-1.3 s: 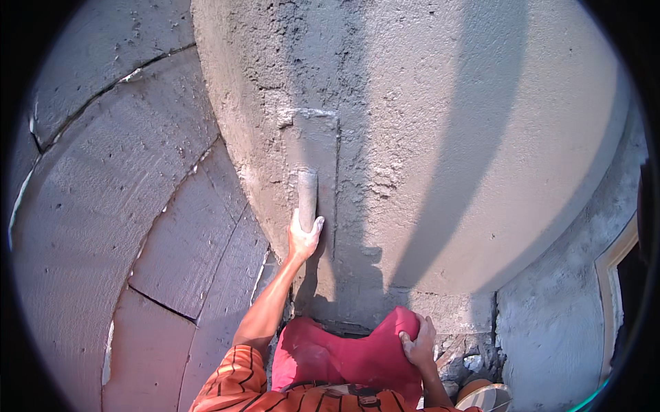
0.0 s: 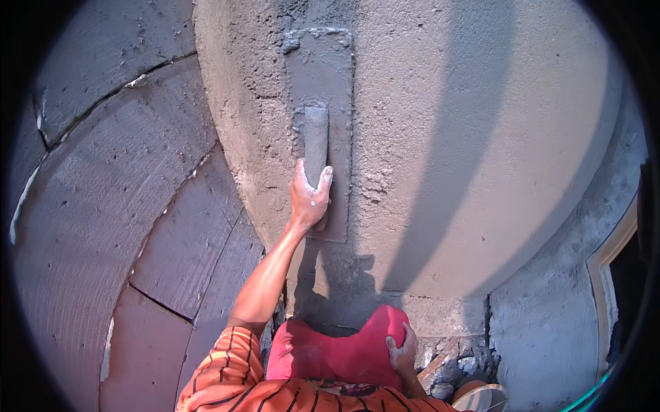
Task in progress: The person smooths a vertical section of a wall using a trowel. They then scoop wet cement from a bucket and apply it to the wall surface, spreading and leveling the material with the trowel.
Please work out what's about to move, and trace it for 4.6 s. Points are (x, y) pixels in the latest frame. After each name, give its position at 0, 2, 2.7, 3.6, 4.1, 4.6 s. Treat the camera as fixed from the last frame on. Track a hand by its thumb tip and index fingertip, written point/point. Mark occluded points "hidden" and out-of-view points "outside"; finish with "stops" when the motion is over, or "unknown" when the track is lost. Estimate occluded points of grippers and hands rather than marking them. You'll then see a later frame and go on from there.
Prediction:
rectangular plastering float: (318, 136) (318, 195) (391, 188) (384, 203) (381, 208) (369, 211)
left hand: (332, 163)/(315, 154) (322, 224)/(310, 214) (423, 110)/(413, 117) unknown
right hand: (385, 344)/(404, 331) (387, 344)/(403, 331) (388, 349)/(404, 337) (388, 354)/(408, 340) (395, 360)/(417, 348) (397, 352)/(414, 341)

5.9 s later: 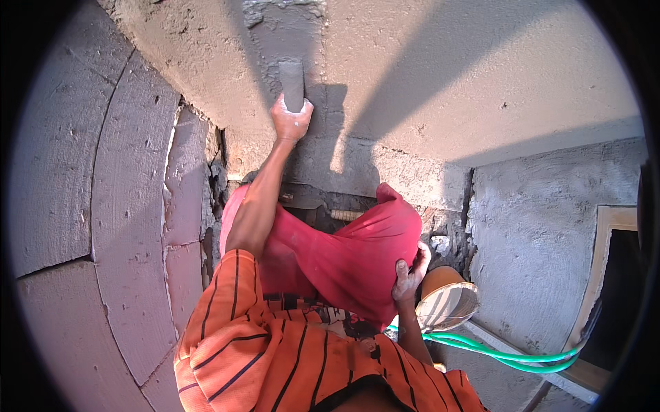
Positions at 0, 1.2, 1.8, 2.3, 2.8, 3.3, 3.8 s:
rectangular plastering float: (289, 67) outside (307, 86) hidden hidden (327, 93) (515, 59)
left hand: (310, 94)/(300, 89) outside (311, 109)/(300, 103) unknown
right hand: (402, 259)/(421, 239) (398, 230)/(413, 219) (403, 245)/(416, 231) (396, 213)/(406, 205) (393, 208)/(404, 199) (389, 198)/(401, 190) (428, 178)/(488, 172)

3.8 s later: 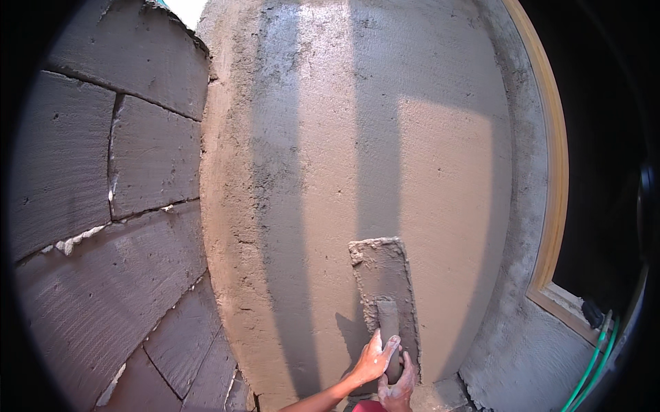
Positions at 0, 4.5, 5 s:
right hand: (380, 377)/(403, 358) outside outside

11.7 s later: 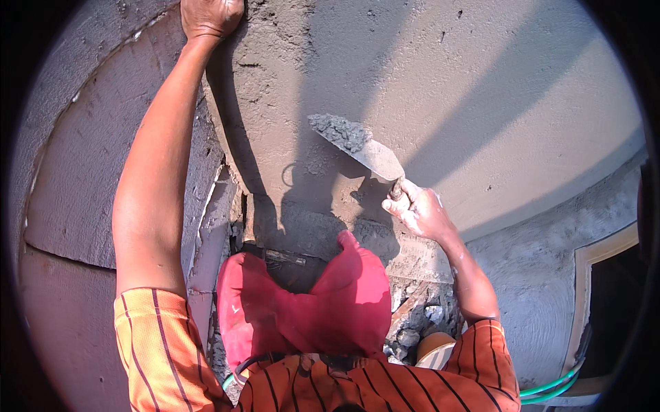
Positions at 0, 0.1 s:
pointed metal trowel: (373, 160) (384, 145)
right hand: (386, 203)/(398, 199) (395, 193)/(407, 193)

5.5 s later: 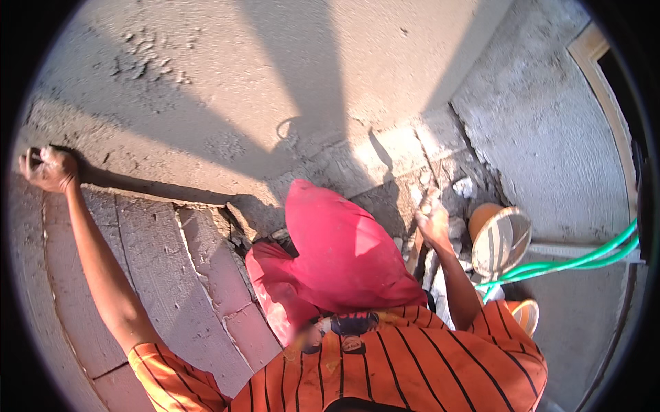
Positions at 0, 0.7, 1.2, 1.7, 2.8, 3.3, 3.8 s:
pointed metal trowel: (425, 165) (548, 233) (547, 177) (315, 172) (265, 220) (286, 194) (270, 218)
cement-stained orange bucket: (499, 239) (498, 238) (471, 232) (304, 247) (275, 271) (294, 256) (270, 298)
right hand: (419, 215)/(426, 212) (518, 225)/(517, 225) (531, 199)/(532, 196) (362, 248)/(359, 226) (305, 250)/(300, 232) (305, 222)/(312, 212) (278, 256)/(304, 238)

